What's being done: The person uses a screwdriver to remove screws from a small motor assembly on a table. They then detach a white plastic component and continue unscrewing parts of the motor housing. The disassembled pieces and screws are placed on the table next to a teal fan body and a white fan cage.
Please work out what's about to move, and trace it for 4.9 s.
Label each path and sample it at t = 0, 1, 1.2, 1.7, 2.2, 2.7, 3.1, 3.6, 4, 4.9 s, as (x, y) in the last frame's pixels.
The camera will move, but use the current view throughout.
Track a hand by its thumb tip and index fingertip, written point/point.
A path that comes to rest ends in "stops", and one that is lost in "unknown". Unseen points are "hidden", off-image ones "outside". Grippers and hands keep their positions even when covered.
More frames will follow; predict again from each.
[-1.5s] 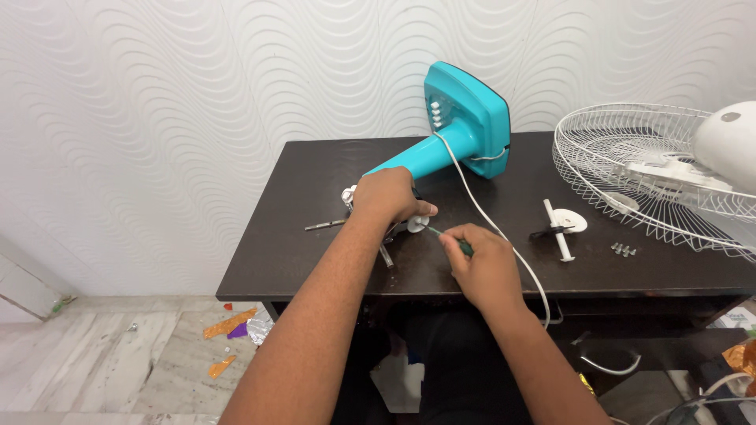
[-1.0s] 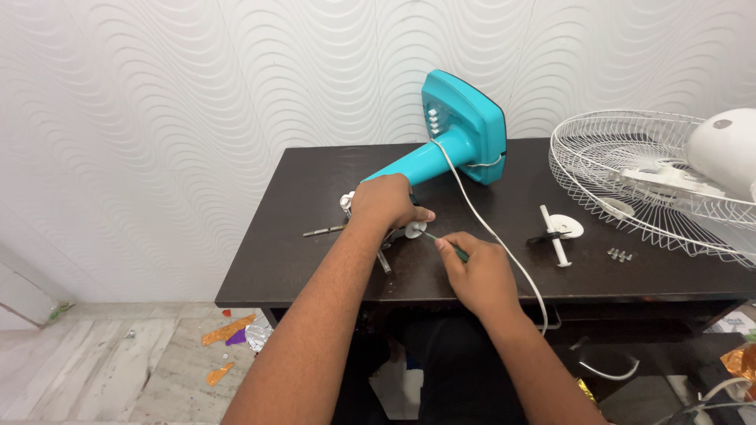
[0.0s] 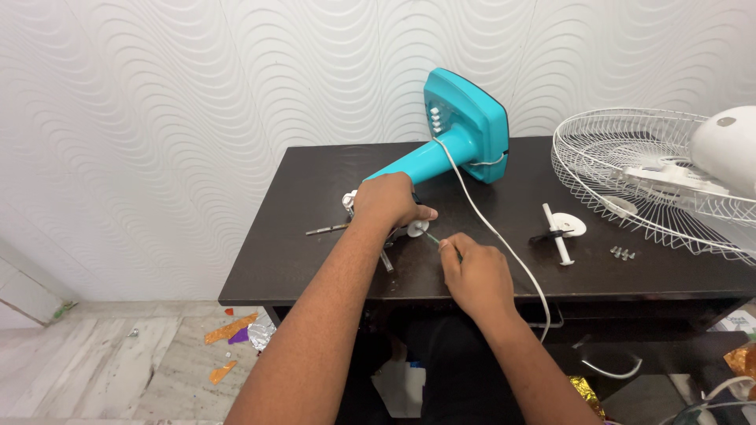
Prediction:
right hand: (445, 242)/(446, 253) (449, 240)/(444, 267) (448, 241)/(444, 268) (444, 243)/(441, 265) (444, 241)/(448, 250) (443, 239)/(447, 245) (437, 255)/(438, 247) (446, 249)/(448, 255) (449, 237)/(448, 249) (444, 245)/(450, 246)

